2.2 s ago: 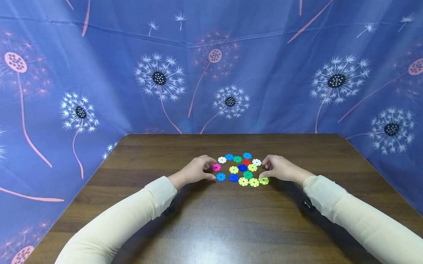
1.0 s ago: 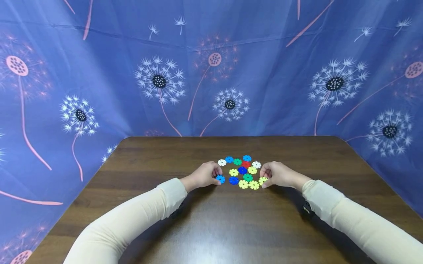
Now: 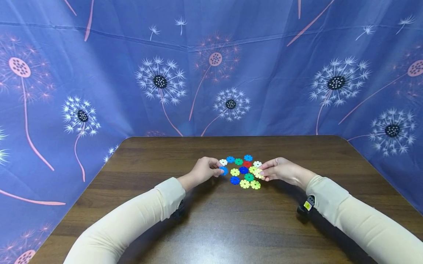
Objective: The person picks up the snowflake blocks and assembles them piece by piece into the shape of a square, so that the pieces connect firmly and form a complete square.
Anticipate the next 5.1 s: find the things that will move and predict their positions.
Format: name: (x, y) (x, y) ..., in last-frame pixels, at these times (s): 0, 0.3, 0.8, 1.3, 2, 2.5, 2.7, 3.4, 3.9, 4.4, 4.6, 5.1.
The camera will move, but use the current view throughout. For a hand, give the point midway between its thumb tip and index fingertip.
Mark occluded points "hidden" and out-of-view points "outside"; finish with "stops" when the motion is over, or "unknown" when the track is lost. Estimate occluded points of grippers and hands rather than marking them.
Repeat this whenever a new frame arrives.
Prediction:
light blue snowflake block: (224, 171) (225, 167) (225, 162) (224, 162) (223, 164) (222, 166) (222, 167) (219, 165) (216, 164) stops
yellow snowflake block: (258, 173) (256, 168) (249, 164) (241, 164) (233, 165) (231, 168) (229, 169) (227, 167) (225, 166) stops
left hand: (227, 173) (227, 169) (228, 163) (227, 163) (226, 164) (226, 167) (225, 168) (226, 167) (234, 167) stops
right hand: (264, 174) (260, 168) (255, 164) (247, 164) (240, 164) (235, 166) (234, 167) (232, 165) (230, 165) (231, 166) (234, 163) (243, 156)

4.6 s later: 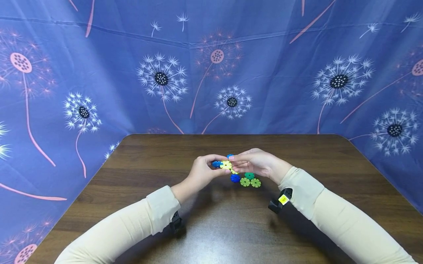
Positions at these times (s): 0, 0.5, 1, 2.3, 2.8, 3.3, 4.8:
white snowflake block: hidden hidden (259, 164) (258, 162) (258, 163) (260, 160) (247, 159)
right hand: (235, 161) (244, 154) (254, 153) (261, 164) (262, 165) (264, 164) (254, 160)

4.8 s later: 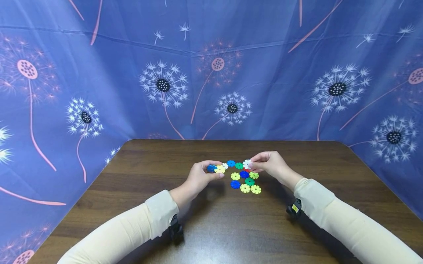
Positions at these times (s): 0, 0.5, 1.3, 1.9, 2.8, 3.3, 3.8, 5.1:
white snowflake block: (247, 164) (236, 169) (229, 169) (226, 168) (227, 169) (225, 169) stops
right hand: (254, 165) (244, 171) (234, 171) (233, 170) (232, 170) (240, 165) (253, 165) (258, 177)

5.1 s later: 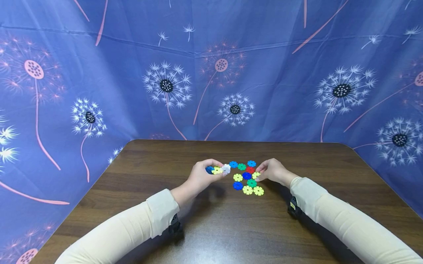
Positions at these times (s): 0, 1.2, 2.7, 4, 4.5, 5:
yellow snowflake block: (256, 176) (252, 170) (238, 174) (236, 173) (234, 174) (232, 174)
left hand: (229, 172) (230, 173) (231, 173) (236, 174) (241, 176) (237, 175)
right hand: (261, 178) (258, 171) (242, 175) (242, 172) (241, 174) (244, 168)

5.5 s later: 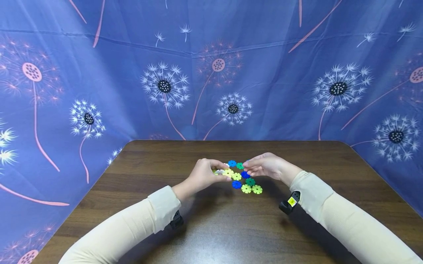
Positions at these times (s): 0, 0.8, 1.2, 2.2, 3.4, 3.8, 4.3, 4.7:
yellow snowflake block: (215, 172) (218, 174) (219, 175) (219, 176) (221, 175) (222, 174) (222, 178) (223, 182)
green snowflake block: (251, 182) (251, 182) (249, 182) (250, 183) (248, 175) (245, 174) (243, 174) (240, 171)
right hand: (248, 167) (255, 182) (255, 184) (255, 186) (254, 175) (252, 175) (248, 175) (245, 172)

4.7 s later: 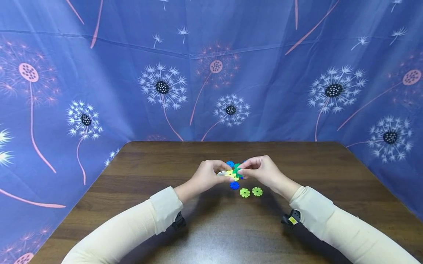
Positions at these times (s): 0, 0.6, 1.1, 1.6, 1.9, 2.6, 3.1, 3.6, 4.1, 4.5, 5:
light blue snowflake block: hidden (218, 194) (226, 201) (223, 194) (222, 191) (220, 195) stops
yellow snowflake block: (221, 183) (222, 189) (228, 195) (223, 189) (222, 186) (220, 188) (214, 187) stops
white snowflake block: (222, 173) (226, 182) (230, 189) (225, 184) (224, 180) stops
yellow snowflake block: (229, 174) (232, 178) (234, 180) (227, 176) (224, 173) (221, 168) stops
green snowflake block: (237, 171) (237, 172) (236, 172) (230, 168) (226, 166) (221, 160) stops
yellow snowflake block: (257, 191) (257, 191) (257, 191) (257, 191) (257, 191) (257, 191) (257, 191) (259, 192) (262, 192) (261, 188) (256, 176)
left hand: (237, 177) (240, 180) (242, 181) (234, 177) (231, 175) (228, 170) stops
right hand: (243, 172) (241, 169) (240, 167) (249, 169) (256, 174) (258, 189) (261, 195) (262, 195) (265, 192) (264, 188) (260, 176)

